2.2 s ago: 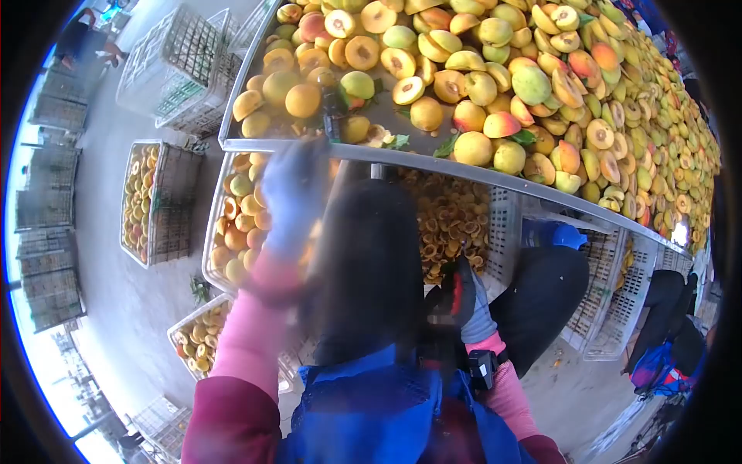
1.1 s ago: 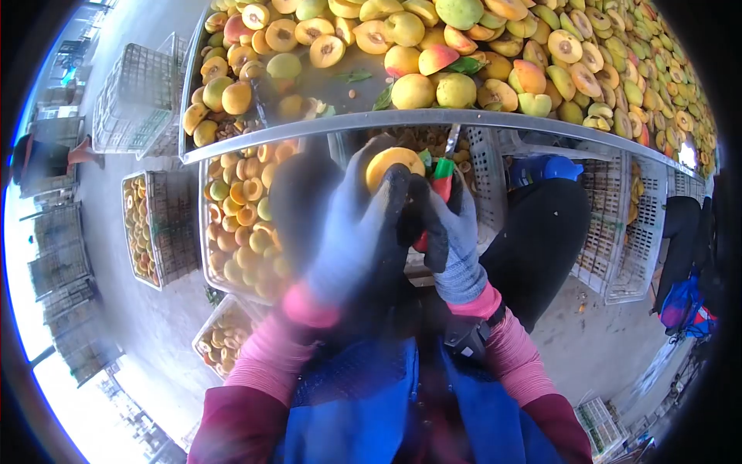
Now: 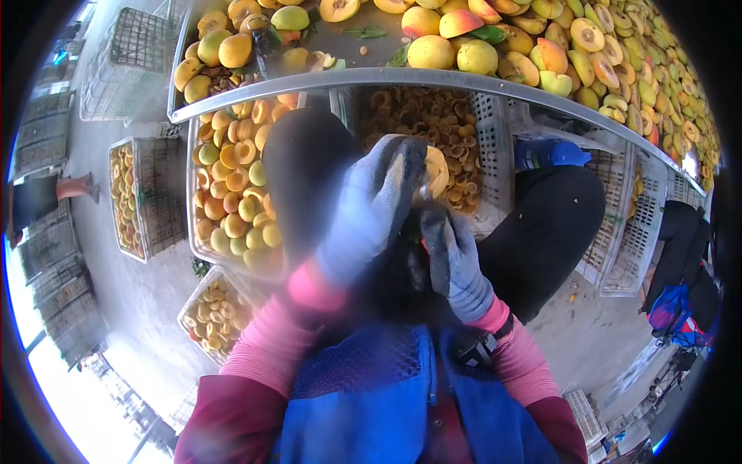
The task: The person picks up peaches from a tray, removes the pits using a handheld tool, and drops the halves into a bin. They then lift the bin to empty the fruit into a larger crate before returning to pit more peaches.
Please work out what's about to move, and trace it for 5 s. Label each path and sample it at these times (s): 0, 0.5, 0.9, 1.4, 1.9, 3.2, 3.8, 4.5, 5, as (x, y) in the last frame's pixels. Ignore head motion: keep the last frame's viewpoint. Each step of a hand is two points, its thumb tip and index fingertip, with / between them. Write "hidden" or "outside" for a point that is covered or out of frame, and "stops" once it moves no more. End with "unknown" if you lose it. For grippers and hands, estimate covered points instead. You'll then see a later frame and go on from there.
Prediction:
red and green pitting tool: (424, 230) (434, 234) (484, 190) (446, 218) (450, 220) (456, 219) (433, 158) (431, 214) (415, 212)
yellow peach half: (432, 172) (419, 187) (401, 189) hidden hidden hidden hidden hidden hidden
green-skinned peach half: (291, 19) (291, 19) (291, 19) (291, 19) (291, 19) (292, 19) (382, 109) (398, 164) (399, 176)
left hand: (410, 163)/(418, 145) (429, 180)/(431, 160) (378, 160)/(402, 166) (250, 202)/(243, 195) (251, 140)/(236, 128) (280, 35)/(262, 13) (369, 86)/(368, 79) (379, 160)/(386, 149) (381, 169)/(384, 153)
right hand: (421, 228)/(418, 211) (442, 209)/(439, 255) (495, 190)/(488, 209) (458, 197)/(439, 211) (455, 195)/(446, 215) (449, 201)/(452, 216) (424, 182)/(424, 164) (407, 213)/(413, 187) (401, 230)/(406, 200)

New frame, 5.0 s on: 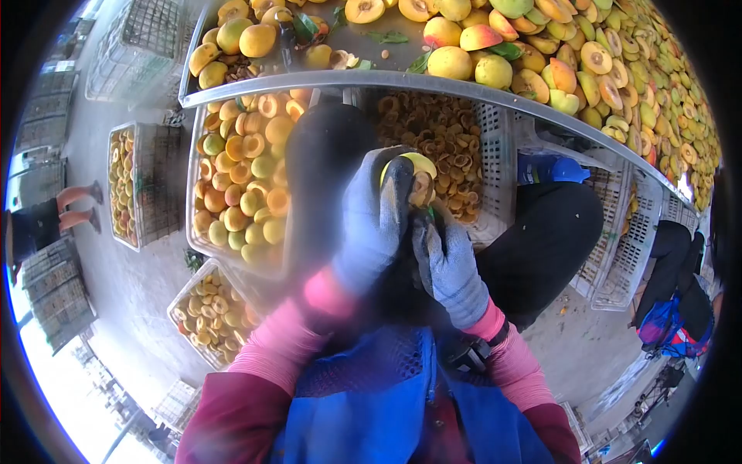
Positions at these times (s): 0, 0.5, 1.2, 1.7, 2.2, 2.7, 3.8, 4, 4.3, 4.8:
red and green pitting tool: (429, 215) (437, 234) (448, 211) (448, 210) (441, 222) (456, 207) (426, 224) (468, 195) (452, 208) (438, 205)
green-skinned peach half: (413, 179) (443, 191) (295, 150) hidden hidden hidden hidden hidden hidden hidden
yellow peach half: (364, 9) (364, 9) (364, 9) (364, 9) (364, 9) outside (423, 192) (286, 169) hidden hidden
left hand: (405, 169)/(407, 154) (419, 177)/(425, 172) (289, 168)/(278, 145) (295, 126)/(275, 108) (249, 128)/(246, 122) (388, 10)/outside (405, 167)/(425, 170) (275, 167)/(279, 146) (277, 175)/(270, 154) (278, 154)/(271, 143)
right hand: (414, 230)/(421, 202) (455, 227)/(443, 255) (464, 202)/(438, 211) (458, 193)/(435, 202) (449, 204)/(426, 221) (458, 202)/(444, 211) (450, 216)/(438, 246) (483, 207)/(467, 224) (468, 202)/(443, 217) (449, 189)/(427, 206)

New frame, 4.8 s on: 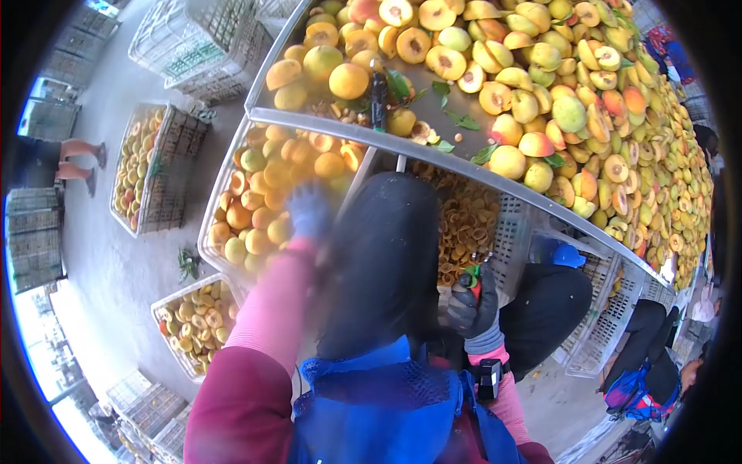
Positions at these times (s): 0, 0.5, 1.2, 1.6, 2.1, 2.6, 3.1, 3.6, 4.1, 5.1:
red and green pitting tool: (475, 281) (483, 292) (507, 269) (494, 283) (486, 314) (471, 321) (468, 324) (505, 290) (483, 302) (464, 307)
orange-yellow peach half: (445, 61) (445, 61) (508, 202) (504, 257) (500, 278) (482, 291) (474, 296) (475, 273) (461, 277) hidden
left hand: (322, 193)/(318, 180) (436, 97)/(421, 65) (499, 201)/(503, 179) (501, 247)/(502, 233) (488, 263)/(491, 251) (474, 285)/(473, 268) (477, 287)/(477, 281) (468, 248)/(478, 252) (450, 280)/(451, 251) (294, 255)/(268, 238)
right hand: (485, 268)/(469, 282) (492, 276)/(474, 291) (495, 276)/(489, 262) (483, 293)/(490, 273) (497, 298)/(474, 327) (486, 306)/(468, 336) (482, 314)/(473, 344) (511, 298)/(496, 297) (491, 287)/(476, 290) (466, 280)/(457, 280)

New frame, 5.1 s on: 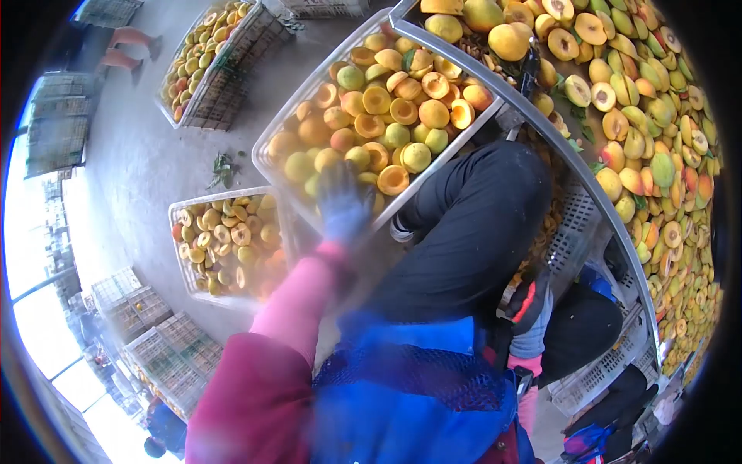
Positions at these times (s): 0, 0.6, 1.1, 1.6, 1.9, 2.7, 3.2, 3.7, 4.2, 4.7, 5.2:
red and green pitting tool: (525, 302) (529, 302) (522, 305) (512, 297) (510, 295) (530, 272) (528, 278) (515, 304) (569, 283) (532, 284) (523, 290)
small pale green peach half: (577, 90) (577, 90) (577, 90) (577, 90) (582, 127) (573, 259) (574, 269) (567, 275) (538, 253) hidden hidden
left hand: (372, 191)/(350, 164) (322, 172)/(289, 157) (323, 142)/(297, 124) (517, 64)/(510, 44) (599, 109)/(590, 85) (587, 243)/(587, 242) (585, 261)/(588, 249) (581, 263)/(582, 261) (546, 246)/(555, 230) (326, 142)/(319, 121) (342, 125)/(319, 101)
right hand: (538, 276)/(527, 274) (539, 291)/(529, 286) (521, 292)/(515, 288) (531, 280)/(518, 280) (536, 275)/(525, 277) (554, 295)/(571, 276) (545, 302)/(565, 290) (561, 300)/(537, 309) (586, 299)/(582, 304) (543, 274)/(529, 285) (525, 262)/(509, 246)

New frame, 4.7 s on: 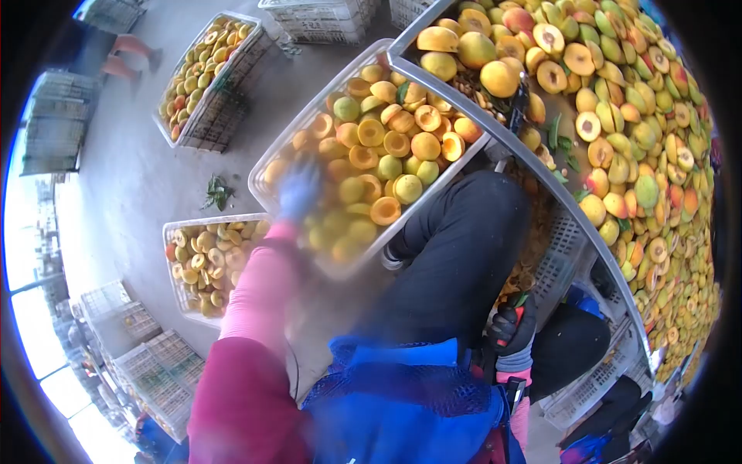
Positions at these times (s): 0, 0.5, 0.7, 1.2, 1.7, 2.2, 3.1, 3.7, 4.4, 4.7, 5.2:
red and green pitting tool: (519, 307) (510, 313) (510, 321) (506, 309) (551, 306) (557, 131) stops
white crate of unpitted peach halves: (215, 267) (215, 267) (215, 267) (215, 267) (215, 267) (215, 267) (215, 267) (215, 267) (215, 267) (215, 267) (232, 268)
small wooden folding stool: hidden hidden hidden hidden hidden (454, 363) (454, 363) (383, 397) (386, 389) (384, 386) (343, 376)
left hand: (321, 172)/(316, 152) (337, 156)/(316, 131) (336, 154)/(311, 132) (367, 179)/(337, 158) (367, 183)/(338, 154) (293, 355)/(292, 352) (304, 322)/(289, 302) (380, 396)/(376, 383) (329, 337)/(318, 320) (278, 319)/(256, 306) (297, 327)/(289, 319)
right hand: (529, 297)/(516, 309) (512, 288)/(496, 273) (516, 293)/(499, 291) (519, 277)/(507, 290) (556, 270)/(548, 283) (557, 363)/(554, 352) (517, 455)/(514, 457) (398, 384)/(399, 378) (406, 386)/(414, 380) (409, 374)/(408, 365) (358, 340)/(364, 335)

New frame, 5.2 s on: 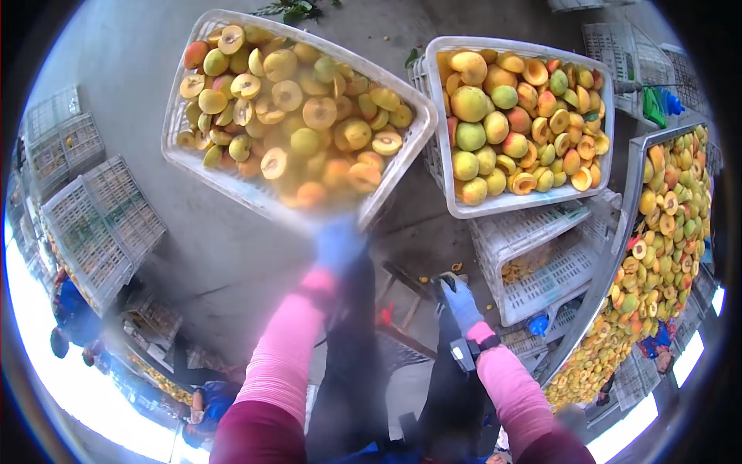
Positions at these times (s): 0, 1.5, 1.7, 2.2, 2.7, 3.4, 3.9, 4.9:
white bin of pitted peach halves: (522, 125) (522, 125) (522, 125) (504, 105) (482, 40) (490, 82) (495, 29) hidden
white crate of unpitted peach halves: (296, 118) (218, 111) (218, 111) (218, 111) (218, 111) (218, 111) hidden hidden
small wooden folding stool: (406, 313) (459, 311) hidden hidden hidden hidden hidden hidden
left hand: (363, 236)/(351, 220) (499, 112)/(481, 113) (470, 115)/(465, 124) (422, 55)/(421, 54) outside outside unknown
right hand: (441, 284)/(439, 276) (547, 245)/(544, 240) (526, 258)/(522, 251) (514, 194)/(502, 195) (579, 113)/(589, 125) (572, 189)/(558, 182) (614, 178)/(589, 174) unknown

